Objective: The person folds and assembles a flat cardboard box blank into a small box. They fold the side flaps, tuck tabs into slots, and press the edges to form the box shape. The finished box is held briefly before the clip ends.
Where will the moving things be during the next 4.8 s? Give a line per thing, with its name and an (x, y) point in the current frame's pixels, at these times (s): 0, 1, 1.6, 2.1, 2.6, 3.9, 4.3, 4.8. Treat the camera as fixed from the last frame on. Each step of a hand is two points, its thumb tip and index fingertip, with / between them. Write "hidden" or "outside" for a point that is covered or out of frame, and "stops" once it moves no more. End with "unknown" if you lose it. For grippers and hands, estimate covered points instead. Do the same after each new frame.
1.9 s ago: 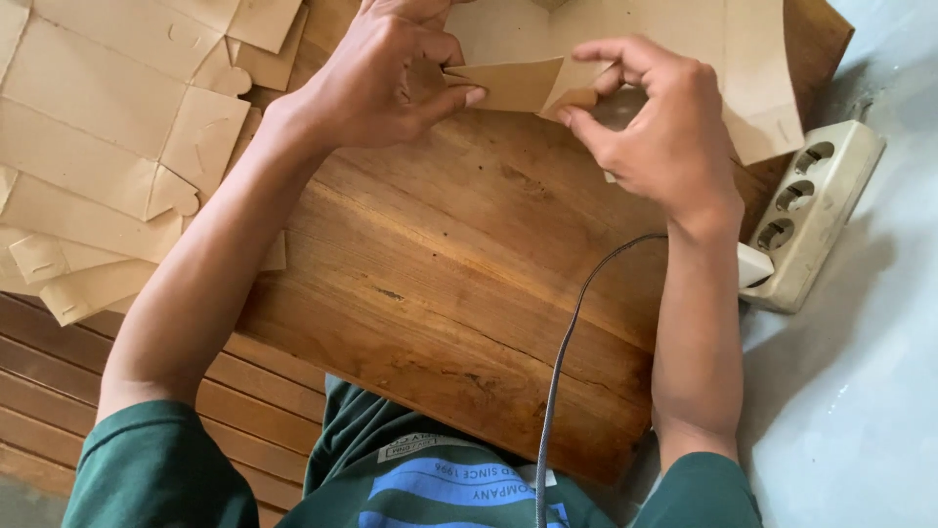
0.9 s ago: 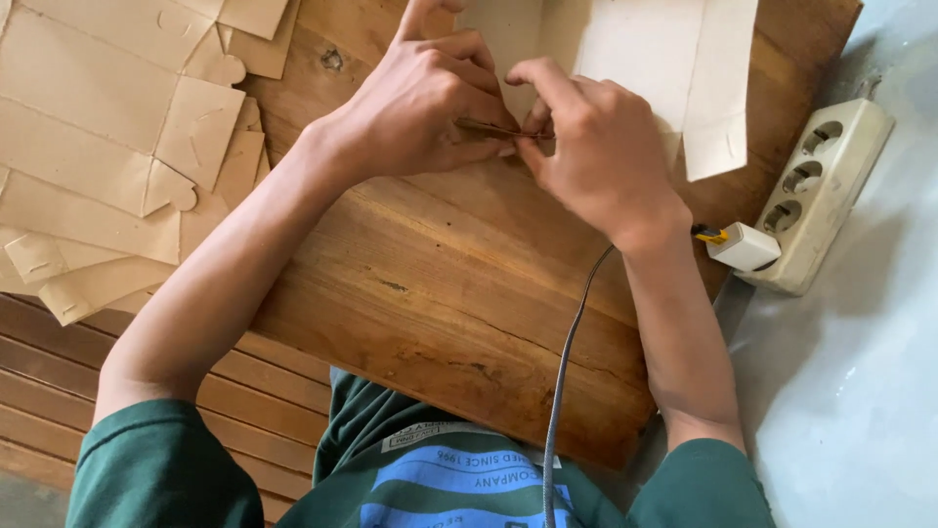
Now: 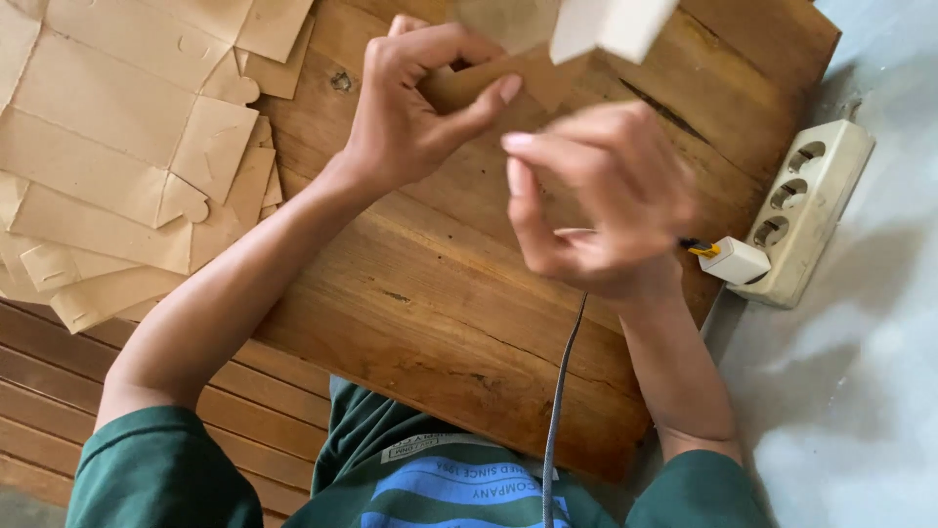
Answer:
brown cardboard box: (542, 44) (501, 68) (507, 69) (481, 68) (498, 73) (513, 61) (496, 55) (449, 57)
left hand: (519, 81)/(498, 87) (516, 76)/(532, 74) (522, 91)/(530, 86) (517, 112)/(521, 90) (527, 152)/(519, 63) (515, 57)/(513, 66) (521, 58)/(522, 41) (537, 94)/(530, 69)
right hand: (518, 154)/(516, 144) (550, 112)/(559, 82) (551, 113)/(561, 74) (528, 121)/(558, 64) (541, 124)/(552, 44) (603, 56)/(623, 36) (588, 85)/(597, 76) (557, 74)/(567, 68)

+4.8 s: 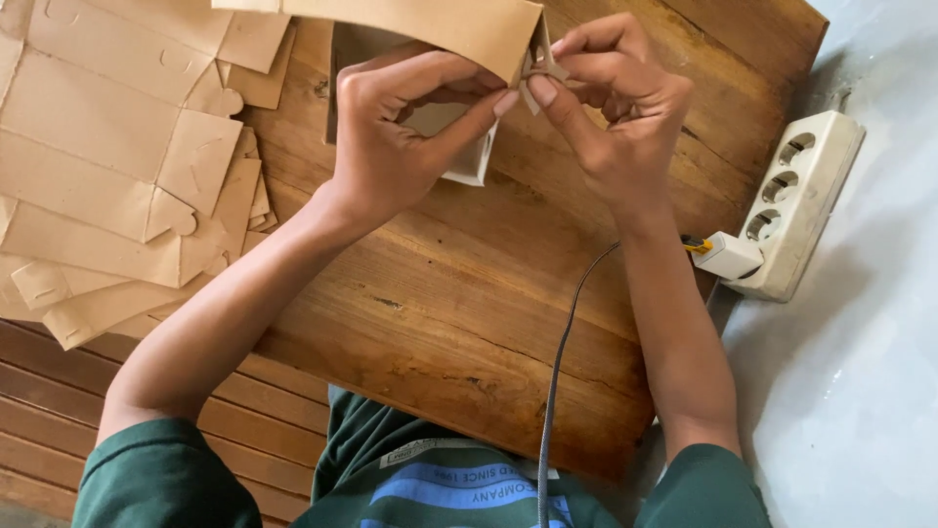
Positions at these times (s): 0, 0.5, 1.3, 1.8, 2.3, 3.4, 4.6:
brown cardboard box: (425, 66) (412, 65) (444, 57) (500, 50) (522, 48) (525, 22) (589, 46)
left hand: (515, 100)/(506, 76) (507, 93)/(499, 74) (508, 92)/(497, 84) (428, 35)/(448, 10) outside (439, 61)/(441, 59) (486, 68)/(487, 61)
right hand: (536, 79)/(545, 73) (530, 84)/(535, 68) (494, 105)/(568, 57) (555, 69)/outside (625, 29)/outside (512, 91)/(501, 86) (514, 75)/(527, 87)

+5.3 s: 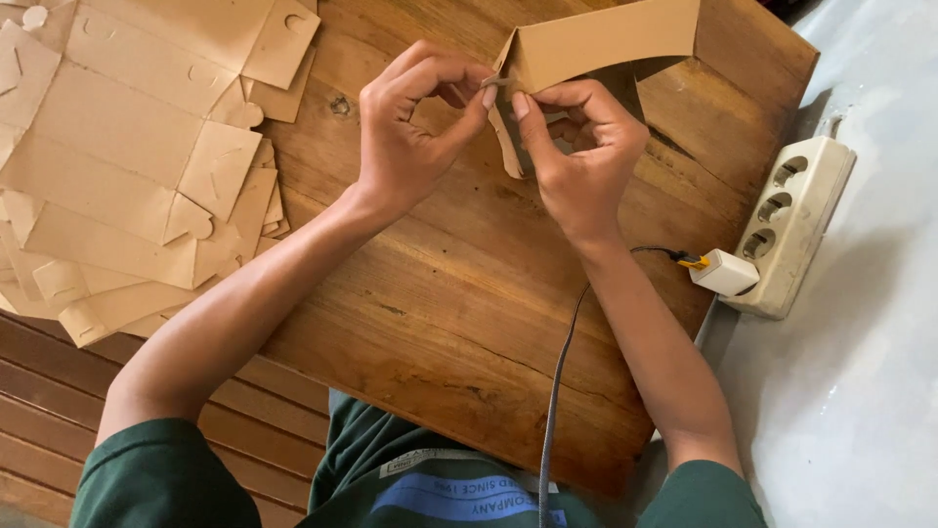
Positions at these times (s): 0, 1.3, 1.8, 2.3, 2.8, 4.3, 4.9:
brown cardboard box: (586, 73) (590, 78) (464, 87) (448, 88) (496, 61) (529, 58) (490, 66)
left hand: (490, 85)/(489, 82) (503, 106)/(504, 74) (387, 5)/(394, 3) outside/(353, 34) (461, 91)/outside (474, 132)/(465, 12) (480, 136)/(460, 13)
right hand: (520, 95)/(528, 105) (515, 104)/(513, 99) (484, 169)/(460, 130) (492, 131)/(534, 43) (558, 75)/(598, 22) (592, 58)/(609, 12) (495, 112)/(520, 58)

